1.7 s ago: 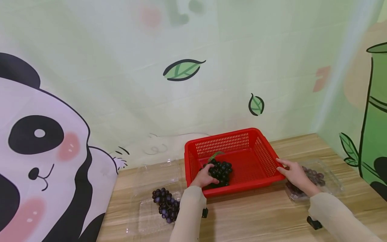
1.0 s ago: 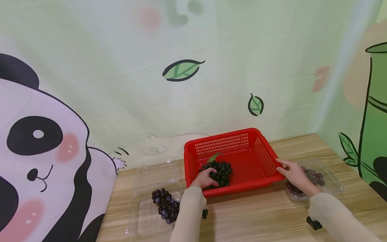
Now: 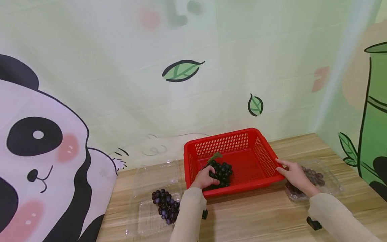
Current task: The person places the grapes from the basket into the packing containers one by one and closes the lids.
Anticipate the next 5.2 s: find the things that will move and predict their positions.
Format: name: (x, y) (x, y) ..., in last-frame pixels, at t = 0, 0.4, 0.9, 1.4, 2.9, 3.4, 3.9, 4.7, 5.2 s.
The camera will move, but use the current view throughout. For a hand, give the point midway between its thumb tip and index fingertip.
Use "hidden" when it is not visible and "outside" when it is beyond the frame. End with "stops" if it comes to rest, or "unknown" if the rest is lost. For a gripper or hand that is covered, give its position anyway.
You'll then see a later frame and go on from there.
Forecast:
dark grape bunch with green leaf: (219, 173) (219, 173) (219, 172) (218, 171) (219, 172) (217, 170) (214, 168) (211, 163) (204, 161)
left hand: (214, 173) (213, 171) (211, 169) (210, 167) (210, 165) (209, 163) (205, 159) (201, 154) (194, 153)

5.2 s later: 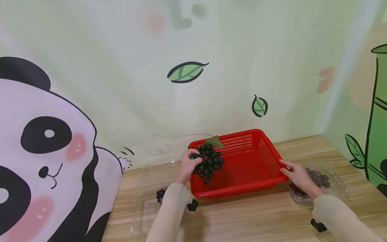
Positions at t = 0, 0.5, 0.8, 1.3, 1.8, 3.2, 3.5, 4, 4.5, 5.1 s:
dark grape bunch with green leaf: (207, 161) (200, 161) (195, 162) (186, 164) (178, 168) (161, 192) (157, 197) (152, 202) (149, 206) (146, 210)
left hand: (198, 153) (191, 154) (186, 156) (178, 158) (170, 162) (153, 183) (149, 187) (145, 192) (142, 196) (139, 201)

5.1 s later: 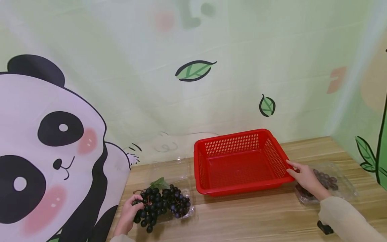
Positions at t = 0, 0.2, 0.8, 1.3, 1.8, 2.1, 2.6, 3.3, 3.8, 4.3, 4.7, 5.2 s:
dark grape bunch with green leaf: (152, 205) (152, 206) (158, 204) (160, 204) (161, 202) (163, 202) (165, 201) (164, 201) (164, 202) (164, 201) (165, 203) (166, 204)
left hand: (146, 196) (147, 196) (152, 194) (154, 193) (155, 192) (157, 192) (159, 190) (157, 190) (155, 183) (161, 184) (164, 185) (164, 187)

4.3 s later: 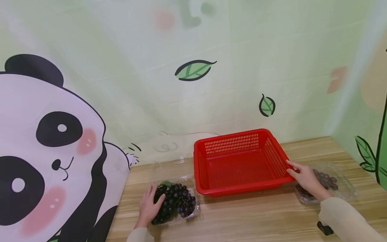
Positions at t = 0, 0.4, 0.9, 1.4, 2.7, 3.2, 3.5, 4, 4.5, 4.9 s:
dark grape bunch with green leaf: (164, 202) (165, 203) (166, 204) (166, 208) (167, 217) stops
clear plastic clamshell container: (173, 200) (173, 200) (174, 202) (175, 205) (175, 212) stops
left hand: (161, 184) (164, 186) (164, 187) (164, 191) (163, 198) (164, 199) (162, 198) (151, 187) (148, 185) (148, 186)

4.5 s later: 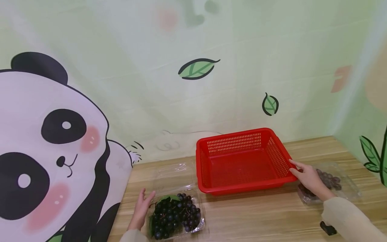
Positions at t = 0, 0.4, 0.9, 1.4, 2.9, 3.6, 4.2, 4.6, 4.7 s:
right hand: (279, 161) (275, 158) (255, 163) (237, 178) (211, 204) (201, 209) (199, 208) stops

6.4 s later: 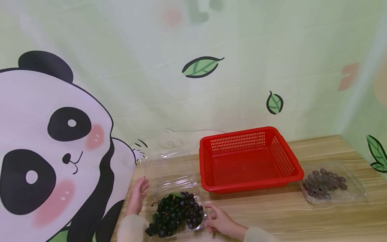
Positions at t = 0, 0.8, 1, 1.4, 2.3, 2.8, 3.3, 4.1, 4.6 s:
clear plastic clamshell container: (177, 200) (176, 201) (176, 202) (176, 204) (177, 212) stops
left hand: (146, 173) (143, 170) (142, 171) (142, 176) (146, 187) (149, 188) (152, 192) (147, 199) (147, 204)

